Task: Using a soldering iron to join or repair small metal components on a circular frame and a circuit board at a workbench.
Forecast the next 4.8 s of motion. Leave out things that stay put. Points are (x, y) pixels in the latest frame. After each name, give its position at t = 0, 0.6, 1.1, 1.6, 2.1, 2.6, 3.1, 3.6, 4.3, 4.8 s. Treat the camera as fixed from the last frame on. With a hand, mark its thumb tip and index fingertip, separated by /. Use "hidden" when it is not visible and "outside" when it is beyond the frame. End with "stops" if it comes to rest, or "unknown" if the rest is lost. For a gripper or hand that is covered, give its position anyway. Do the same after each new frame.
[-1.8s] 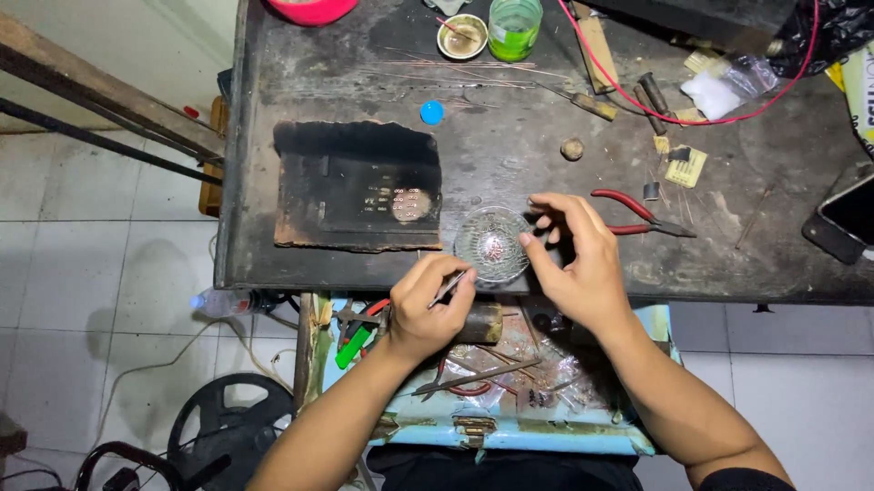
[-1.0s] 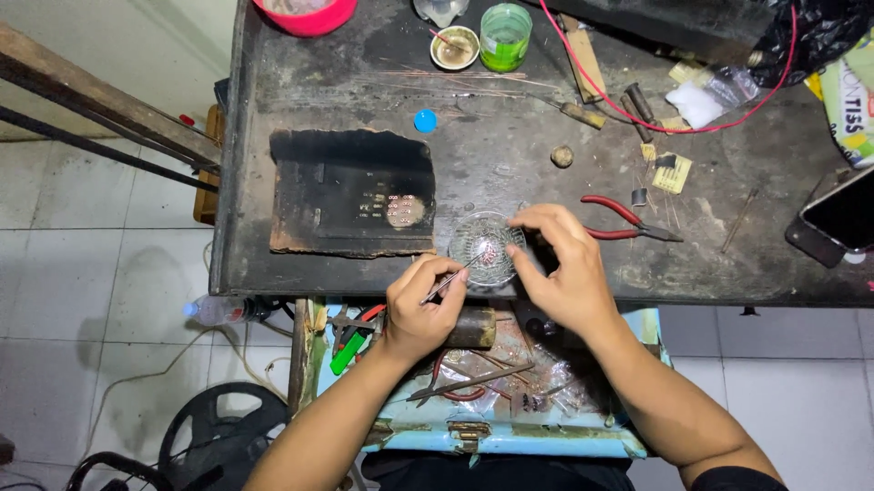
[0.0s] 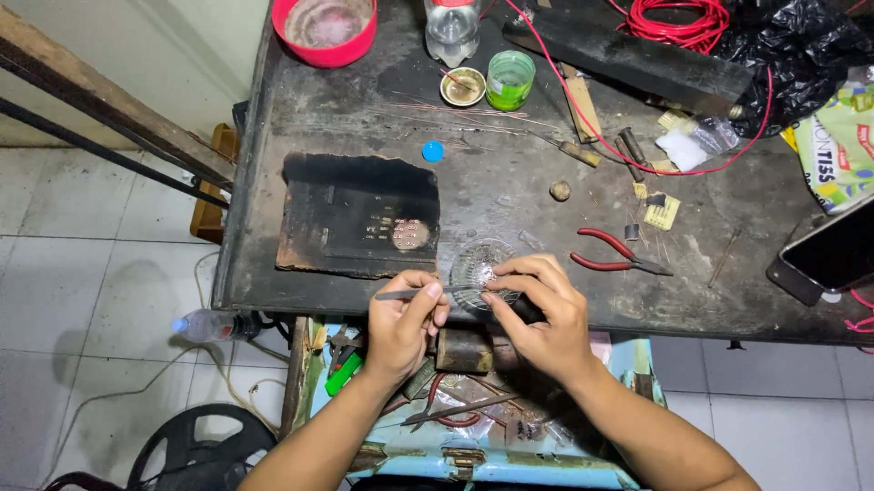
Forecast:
metal tweezers: (425, 292) (426, 293) (377, 289) (357, 274) (359, 274) (359, 271) (359, 272) (399, 298) (442, 303) (428, 318)
left hand: (437, 285)/(438, 287) (440, 288)/(442, 288) (398, 271)/(399, 278) (365, 258)/(365, 265) (367, 262)/(366, 267) (367, 259)/(366, 265) (367, 258)/(367, 265) (419, 278)/(420, 282) (463, 286)/(463, 286) (453, 306)/(449, 307)
right hand: (486, 291)/(490, 288) (488, 290)/(491, 288) (487, 292)/(497, 274) (492, 282)/(503, 263) (495, 279)/(505, 262) (492, 280)/(502, 263) (493, 279)/(503, 265) (507, 267)/(509, 258) (507, 275)/(506, 262) (488, 289)/(491, 282)

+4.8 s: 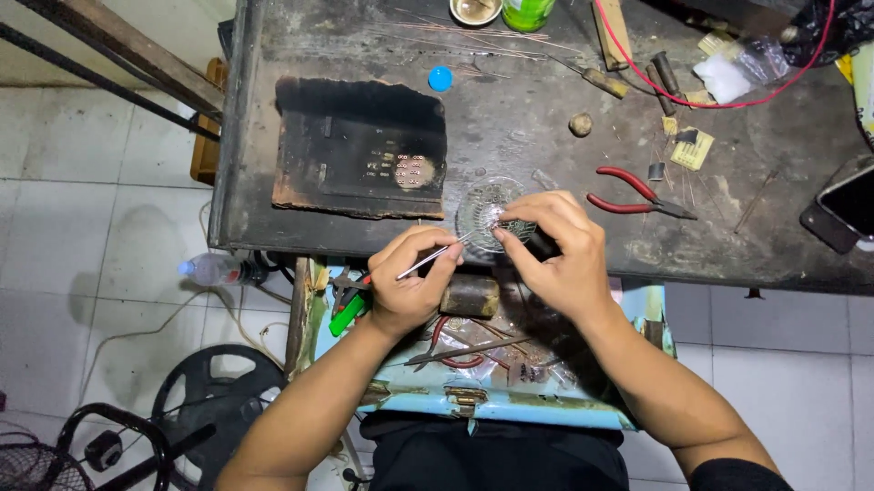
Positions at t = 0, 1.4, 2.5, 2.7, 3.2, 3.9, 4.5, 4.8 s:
metal tweezers: (433, 256) (423, 239) (426, 241) stops
left hand: (461, 245)/(456, 246) (439, 231)/(441, 231) (440, 235)/(444, 234) (437, 235)/(440, 234) (436, 237)/(442, 237) stops

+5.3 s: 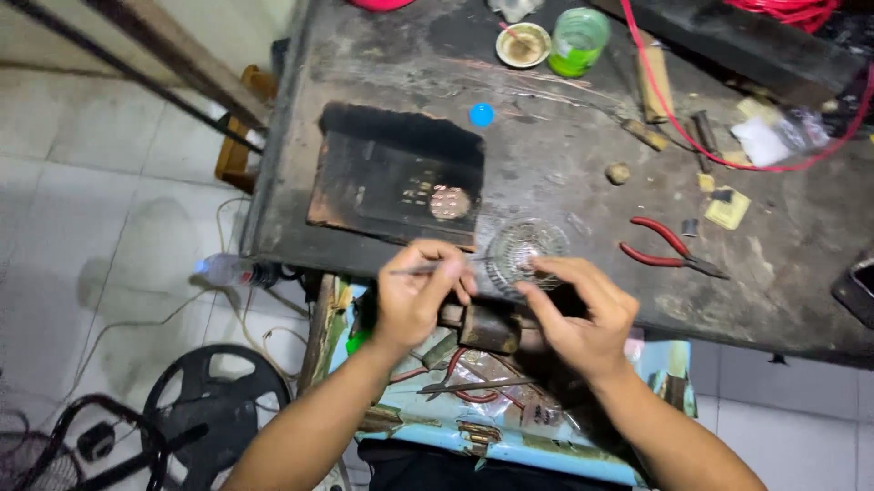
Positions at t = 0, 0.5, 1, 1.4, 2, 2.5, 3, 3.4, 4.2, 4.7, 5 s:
metal tweezers: (429, 269) (386, 229) (388, 229) (386, 229) (387, 228) (385, 228) (437, 276) (471, 284) (473, 285) (469, 304) (473, 308)
left hand: (461, 256)/(463, 261) (396, 220)/(396, 224) (400, 220)/(399, 223) (394, 218)/(398, 224) (395, 218)/(398, 223) (395, 216)/(399, 222) (469, 264)/(470, 265) (496, 271)/(494, 272) (502, 275)/(502, 274) (493, 302)/(489, 301) (495, 308)/(491, 306)
right hand: (521, 279)/(534, 269) (543, 253)/(552, 247) (544, 251)/(548, 249) (544, 250)/(548, 247) (545, 249)/(549, 247) (544, 248)/(548, 246) (557, 246)/(558, 236) (555, 252)/(555, 237) (555, 253)/(552, 241) (543, 283)/(537, 264) (540, 285)/(542, 264)

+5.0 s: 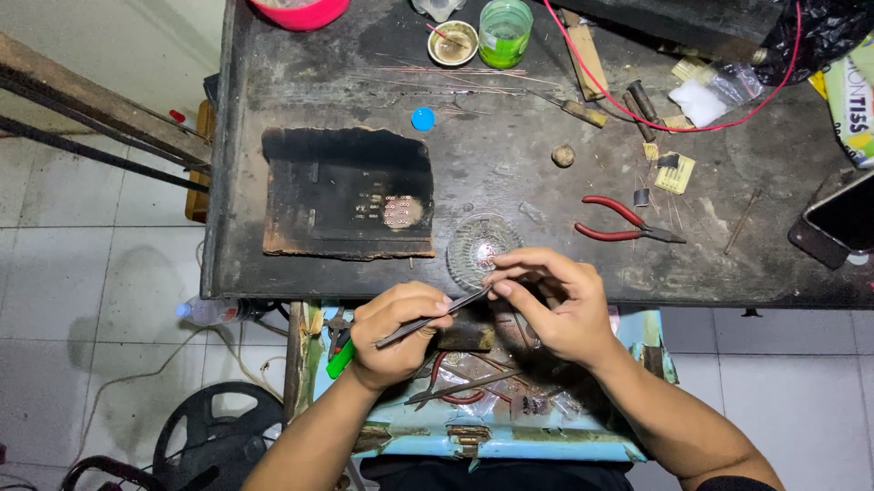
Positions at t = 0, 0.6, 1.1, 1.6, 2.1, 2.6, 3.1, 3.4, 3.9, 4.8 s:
metal tweezers: (430, 318) (422, 312) (424, 318) (427, 328) (429, 329) (427, 329) (428, 330) (423, 330) (345, 256) (346, 235)
left hand: (451, 314)/(449, 313) (438, 315)/(429, 310) (443, 324)/(433, 318) (450, 330)/(438, 332) (454, 330)/(442, 331) (451, 330)/(442, 331) (452, 329)/(444, 331) (451, 327)/(443, 329) (358, 240)/(359, 240) (354, 227)/(352, 222)
right hand: (497, 283)/(494, 262) (498, 289)/(501, 275) (504, 288)/(497, 285) (503, 295)/(506, 275) (507, 291)/(504, 275) (501, 294)/(499, 280) (501, 290)/(500, 271) (504, 288)/(502, 266) (517, 255)/(513, 233) (514, 252)/(510, 232)

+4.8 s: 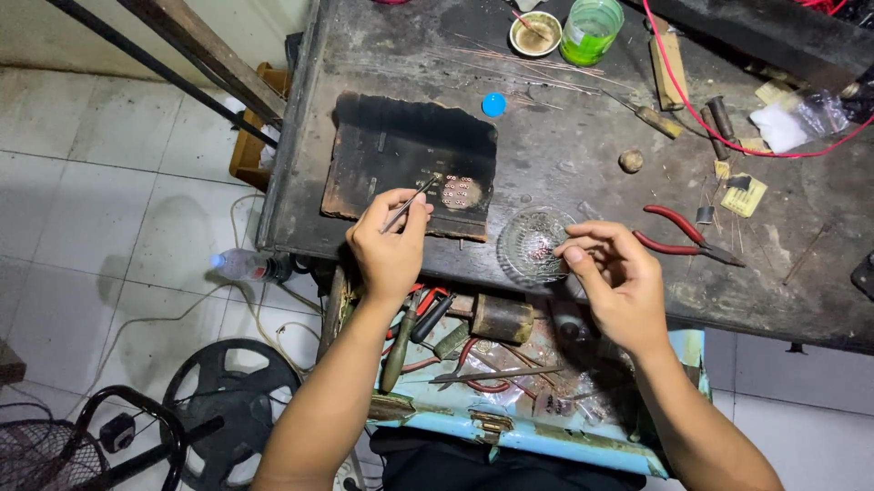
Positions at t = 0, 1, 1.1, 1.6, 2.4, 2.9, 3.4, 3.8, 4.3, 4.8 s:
metal tweezers: (407, 206) (492, 271) (492, 271) (491, 270) (470, 260) (462, 257) (408, 227) (449, 257) (472, 270) (470, 265)
left hand: (416, 199)/(415, 194) (509, 262)/(507, 263) (507, 263)/(506, 263) (504, 261)/(505, 263) (487, 255)/(485, 257) (481, 253)/(480, 252) (418, 216)/(416, 217) (467, 256)/(463, 254) (485, 272)/(482, 268) (486, 264)/(486, 263)
right hand: (572, 247)/(571, 227) (572, 240)/(576, 224) (571, 240)/(575, 224) (568, 245)/(570, 231) (543, 265)/(556, 251) (553, 260)/(570, 248) (561, 252)/(579, 239) (549, 267)/(575, 252) (543, 273)/(570, 255) (541, 274)/(570, 249)

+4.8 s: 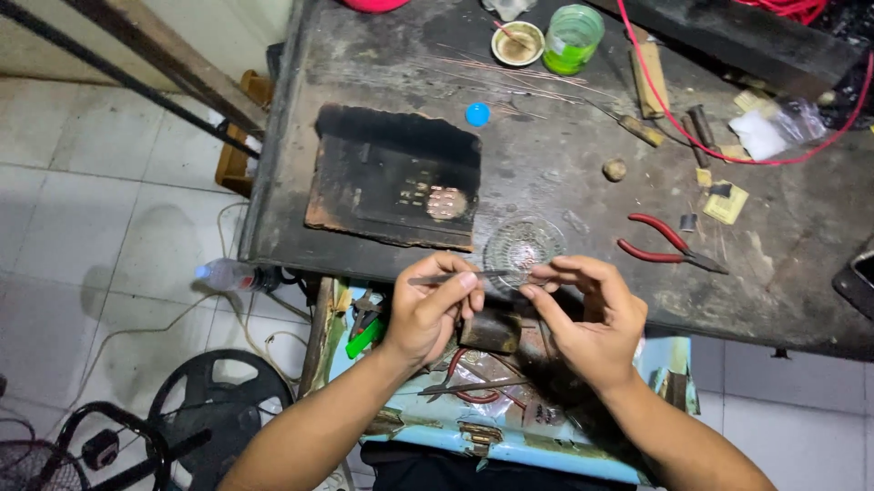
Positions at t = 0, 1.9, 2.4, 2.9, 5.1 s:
metal tweezers: (456, 277) (387, 215) (385, 215) (386, 214) (473, 278)
left hand: (472, 276)/(472, 274) (395, 208)/(391, 208) (396, 207)/(390, 206) (396, 206)/(389, 205) (494, 267)/(489, 268)

